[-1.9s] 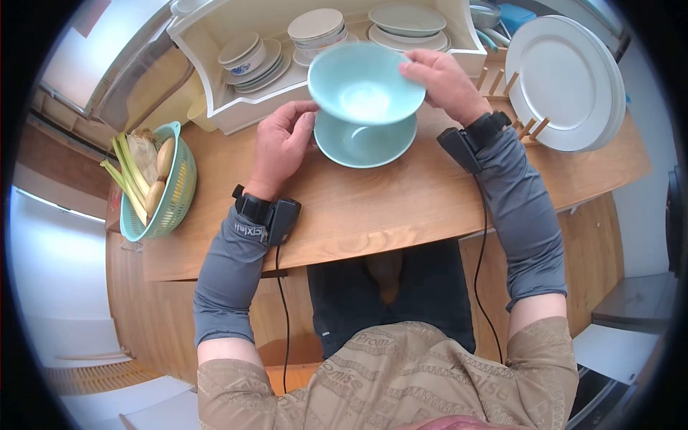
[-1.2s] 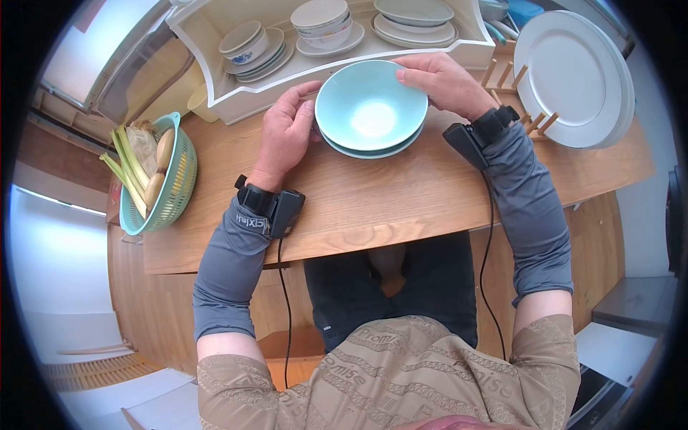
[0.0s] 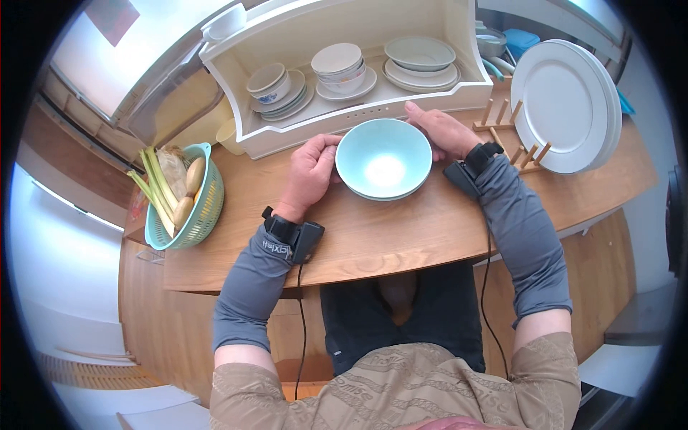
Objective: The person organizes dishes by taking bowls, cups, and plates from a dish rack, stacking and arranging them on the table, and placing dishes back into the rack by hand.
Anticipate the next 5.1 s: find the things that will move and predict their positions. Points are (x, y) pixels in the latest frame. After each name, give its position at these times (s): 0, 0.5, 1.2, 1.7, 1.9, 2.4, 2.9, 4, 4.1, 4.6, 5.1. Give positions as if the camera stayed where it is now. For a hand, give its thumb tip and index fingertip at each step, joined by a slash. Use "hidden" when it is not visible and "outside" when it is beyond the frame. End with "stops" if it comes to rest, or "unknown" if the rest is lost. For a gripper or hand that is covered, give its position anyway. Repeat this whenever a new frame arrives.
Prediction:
light teal bowl: (384, 158) (384, 158) (384, 158) (384, 158) (384, 158) (384, 158) (392, 155) (397, 138) stops
light teal bowl: (384, 164) (384, 164) (384, 164) (384, 164) (384, 164) (384, 164) (391, 161) (398, 144) stops
small white plate: (347, 86) (347, 86) (351, 85) (353, 86) (355, 85) (343, 75) (319, 97) (318, 174) (319, 175) (322, 175) (317, 178)
pair of nested white bowls with green pattern: (337, 60) (337, 60) (335, 61) (337, 62) (340, 60) (324, 49) (291, 65) (299, 144) stops
pair of nested white bowls with orange pattern: (342, 78) (342, 78) (342, 76) (345, 77) (347, 76) (333, 66) (304, 84) (309, 165) stops
left hand: (336, 146)/(348, 143) (305, 109)/(311, 102) (324, 87)/(326, 86) (326, 91)/(329, 89) (327, 92)/(330, 89) (313, 87)/(313, 83) (280, 110)/(285, 105) (283, 172)/(291, 172) (283, 174)/(290, 178) (281, 153)/(288, 155) (287, 150)/(294, 146)
right hand: (409, 104)/(401, 138) (409, 102)/(400, 133) (407, 106)/(406, 141) (406, 106)/(404, 141) (406, 106)/(405, 142) (404, 109)/(404, 143) (420, 141)/(413, 147) (423, 125)/(423, 135) (418, 121)/(423, 133) (415, 118)/(425, 128) (425, 121)/(424, 124)

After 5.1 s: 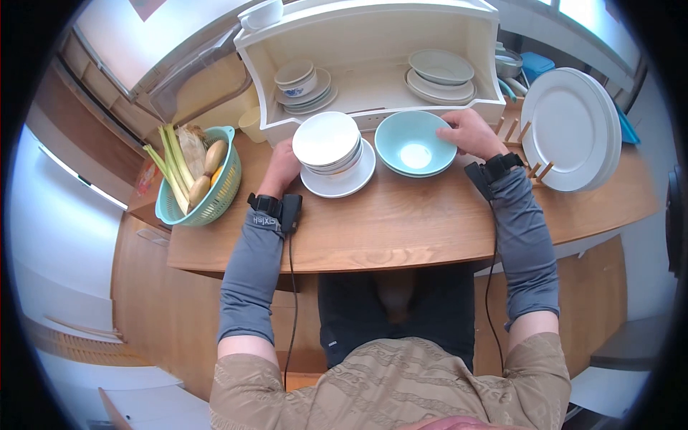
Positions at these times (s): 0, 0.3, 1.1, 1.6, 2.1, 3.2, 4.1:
light teal bowl: (416, 142) (418, 138) (380, 72) (369, 81) (370, 89) stops
light teal bowl: (416, 148) (416, 148) (416, 148) (416, 148) (415, 146) (401, 69) (372, 75)
left hand: (310, 143)/(316, 140) (310, 140)/(316, 139) (311, 137)/(317, 141) (311, 137)/(316, 140) (314, 143)/(319, 139) (322, 145)/(331, 149) (322, 145)/(330, 146)
right hand: (441, 131)/(440, 134) (440, 119)/(438, 113) (404, 69)/(401, 71) (388, 79)/(392, 84) (422, 114)/(431, 121) (428, 71)/(424, 79) (397, 71)/(402, 81)

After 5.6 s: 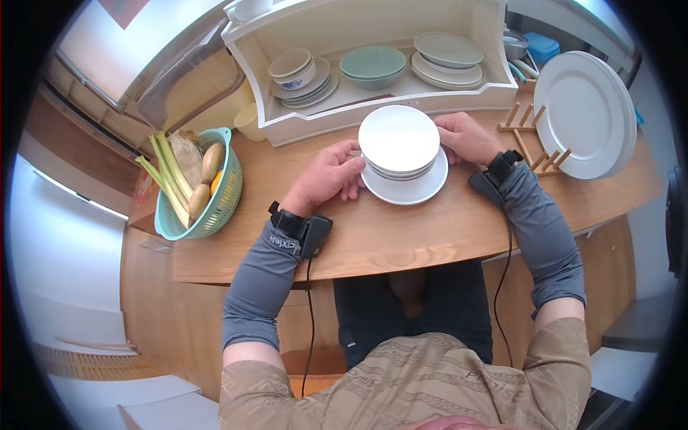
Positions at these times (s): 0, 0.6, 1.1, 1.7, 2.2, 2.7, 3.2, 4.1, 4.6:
light teal bowl: (372, 63) (372, 63) (376, 63) (379, 64) (387, 66) (386, 63) (385, 65) (383, 66) (376, 67)
left hand: (365, 160)/(372, 152) (333, 92)/(337, 86) (362, 86)/(356, 75) (370, 81)/(360, 82) (372, 58)/(363, 66) (374, 63)/(365, 66) (378, 79)/(369, 76) (375, 83)/(350, 78) (355, 64)/(350, 73)

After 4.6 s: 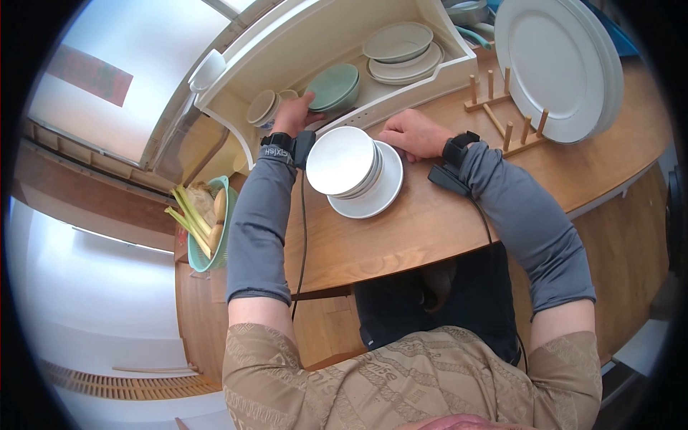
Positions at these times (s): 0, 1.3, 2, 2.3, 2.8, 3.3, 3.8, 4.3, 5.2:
light teal bowl: (337, 97) (274, 132) (309, 197) (315, 195) stops
light teal bowl: (331, 86) (259, 129) (302, 192) (311, 190) stops
small white plate: (365, 184) (366, 183) (387, 159) stops
pair of nested white bowls with green pattern: (341, 161) (341, 161) (367, 131) (367, 131) (367, 131) (367, 131) (367, 131) (368, 131) (373, 127)
pair of nested white bowls with orange pattern: (355, 175) (355, 176) (377, 151) stops
left hand: (311, 91)/(313, 99) (243, 142)/(254, 139) (279, 197)/(289, 190) (287, 194)/(299, 188) (275, 160)/(297, 170) stops
right hand: (382, 136)/(389, 147) (378, 145)/(383, 151) (401, 116)/(404, 122) (400, 116)/(406, 122) (398, 115)/(405, 123) (392, 104)/(407, 123) (387, 78)/(394, 97) (368, 115)/(383, 119) (385, 126)/(380, 123)

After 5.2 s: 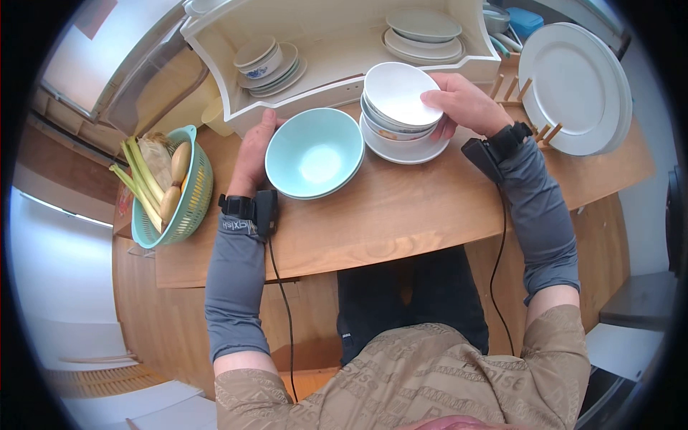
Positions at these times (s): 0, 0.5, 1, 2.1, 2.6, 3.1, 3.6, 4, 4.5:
pair of nested white bowls with green pattern: (402, 95) (403, 95) (402, 98) (409, 89) (409, 94) (410, 89) (421, 54) (307, 113) (306, 148)
right hand: (424, 96)/(410, 92) (424, 84)/(414, 89) (424, 76)/(412, 74) (431, 68)/(416, 58) (428, 74)/(417, 69) (429, 71)/(417, 68) (440, 54)/(427, 44) (327, 79)/(313, 76) (323, 115)/(314, 115)

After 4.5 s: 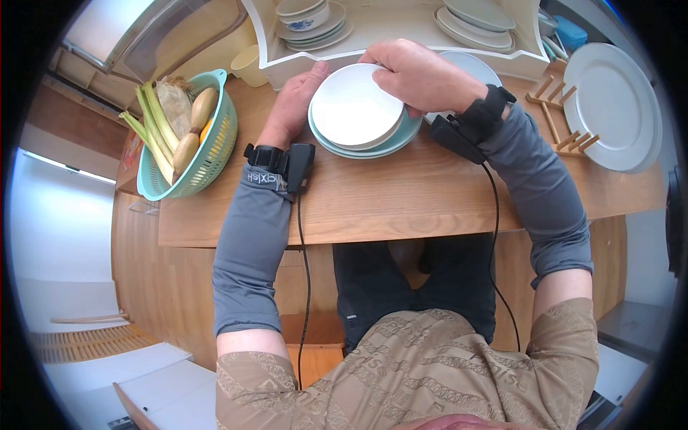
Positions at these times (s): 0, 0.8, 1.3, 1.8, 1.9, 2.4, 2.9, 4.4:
pair of nested white bowls with orange pattern: (469, 76) (469, 76) (469, 76) (470, 86) (469, 86) (468, 71) (465, 49) (463, 84)
right hand: (383, 72)/(370, 72) (376, 57)/(384, 49) (459, 34)/(467, 35) (475, 69)/(471, 69) (475, 68)/(471, 68) (476, 57)/(470, 63) (477, 46)/(465, 51) (467, 63)/(465, 72)

